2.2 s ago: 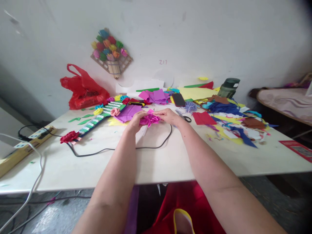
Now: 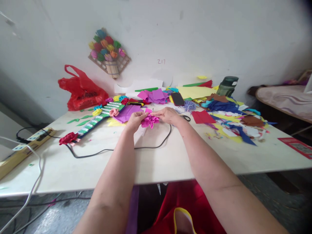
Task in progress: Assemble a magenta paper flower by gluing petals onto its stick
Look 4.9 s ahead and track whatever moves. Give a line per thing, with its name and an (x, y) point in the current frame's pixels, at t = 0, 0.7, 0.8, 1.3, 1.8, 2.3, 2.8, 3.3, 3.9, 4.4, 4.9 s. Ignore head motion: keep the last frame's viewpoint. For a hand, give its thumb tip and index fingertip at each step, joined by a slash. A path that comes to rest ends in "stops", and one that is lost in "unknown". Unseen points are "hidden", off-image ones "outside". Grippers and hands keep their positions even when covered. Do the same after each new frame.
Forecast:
magenta paper flower: (150, 120) (149, 119) (149, 119) (150, 121) (149, 120) (150, 119) (148, 118) (146, 115) (147, 115) (147, 114) (149, 116)
white hot glue gun: hidden hidden hidden hidden hidden hidden (160, 118) (160, 118) (160, 118) (160, 117) (170, 97)
left hand: (151, 113)/(147, 118) (149, 115)/(145, 118) (150, 115)/(145, 118) (152, 115)/(148, 118) (147, 114)/(147, 115) (148, 116)/(147, 115) (147, 115)/(145, 115) (144, 114)/(143, 113) (145, 113)/(144, 112) (144, 113)/(143, 112) (148, 114)/(146, 114)
right hand: (155, 116)/(151, 114) (157, 116)/(150, 114) (156, 116)/(150, 114) (156, 118)/(151, 114) (155, 117)/(150, 114) (155, 115)/(150, 109) (157, 114)/(155, 113) (169, 112)/(167, 112) (162, 115)/(161, 112) (163, 119)/(160, 115) (165, 107)/(166, 103)

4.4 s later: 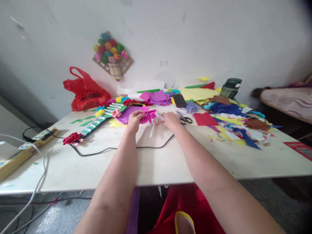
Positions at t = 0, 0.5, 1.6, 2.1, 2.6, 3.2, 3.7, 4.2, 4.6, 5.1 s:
magenta paper flower: (149, 116) (151, 118) (154, 120) (153, 119) (150, 116) stops
white hot glue gun: (161, 119) (172, 99) (157, 105) (158, 105) (172, 104) (168, 107) (166, 108) (166, 108) (166, 108) (172, 100)
left hand: (146, 114)/(145, 113) (150, 116)/(148, 115) (154, 117)/(153, 117) (153, 114)/(152, 116) (150, 111)/(149, 113) (149, 110)/(148, 112) (149, 110)/(150, 112) (149, 110)/(149, 112) stops
right hand: (164, 121)/(162, 116) (167, 109)/(168, 104) (158, 115)/(157, 112) (156, 113)/(158, 111) (166, 111)/(169, 115) (165, 116)/(169, 119) (162, 116)/(169, 118) (162, 117)/(166, 117) (162, 116)/(167, 116) (169, 107)/(173, 111)

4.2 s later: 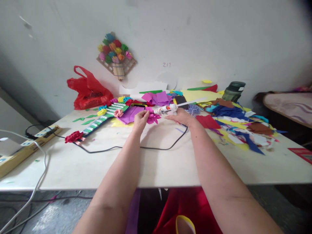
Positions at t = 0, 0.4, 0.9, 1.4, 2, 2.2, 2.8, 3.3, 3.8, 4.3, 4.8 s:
white hot glue gun: (169, 109) (169, 109) (176, 101) (167, 112) (160, 121) (160, 121) (165, 123) hidden hidden hidden hidden
left hand: (151, 111)/(151, 113) (151, 111)/(151, 112) (151, 112)/(149, 112) (147, 113)/(147, 110) (146, 113)/(146, 110) (147, 114)/(148, 111) (152, 116)/(152, 114) (154, 117)/(154, 116) (155, 115)/(154, 116) (154, 114)/(153, 113) (153, 112)/(152, 109)
right hand: (164, 118)/(168, 118) (165, 117)/(169, 117) (172, 108)/(176, 113) unknown

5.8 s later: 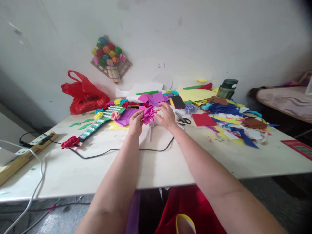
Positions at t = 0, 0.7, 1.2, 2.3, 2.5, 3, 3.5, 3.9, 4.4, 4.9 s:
magenta paper flower: (149, 114) (150, 114) (152, 114) (153, 122) (153, 122) (153, 123) (152, 123) (150, 122) (150, 123) (151, 125)
left hand: (145, 114)/(144, 111) (147, 114)/(145, 110) (147, 115)/(143, 105) (150, 115)/(148, 107) (150, 117)/(148, 108) (151, 117)/(150, 117) (150, 118)/(148, 119) (148, 117)/(146, 118) (147, 117)/(145, 118) (150, 118)/(148, 120)
right hand: (155, 114)/(155, 112) (153, 117)/(154, 109) (156, 116)/(156, 107) (158, 119)/(154, 110) (158, 119)/(154, 110) (158, 118)/(155, 109) (157, 116)/(155, 109) (173, 116)/(170, 115) (173, 119)/(173, 117) (161, 113)/(161, 117)

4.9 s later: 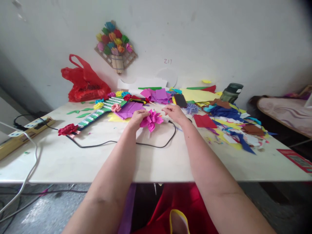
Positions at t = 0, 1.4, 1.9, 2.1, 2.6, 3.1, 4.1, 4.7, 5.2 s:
thin wooden stick: (164, 111) (153, 111) stops
right hand: (163, 109)/(163, 114) (156, 114)/(152, 112) (155, 114)/(151, 112) (155, 115)/(151, 112) (157, 115)/(151, 112) (158, 115)/(152, 112) (156, 114)/(151, 112) (158, 115)/(151, 112) (156, 112)/(152, 112)

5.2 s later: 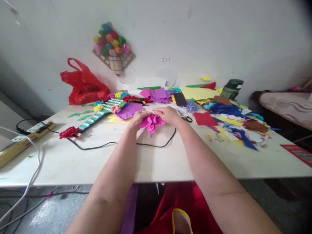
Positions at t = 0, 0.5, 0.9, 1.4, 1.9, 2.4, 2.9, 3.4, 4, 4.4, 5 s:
left hand: (151, 114)/(150, 116) (153, 115)/(151, 117) (154, 115)/(151, 116) (154, 115)/(152, 117) (154, 112)/(151, 117) (154, 114)/(151, 118) (155, 116)/(152, 118) (155, 115)/(152, 118) (154, 114)/(152, 115) (154, 113)/(152, 115) (151, 115)/(152, 110)

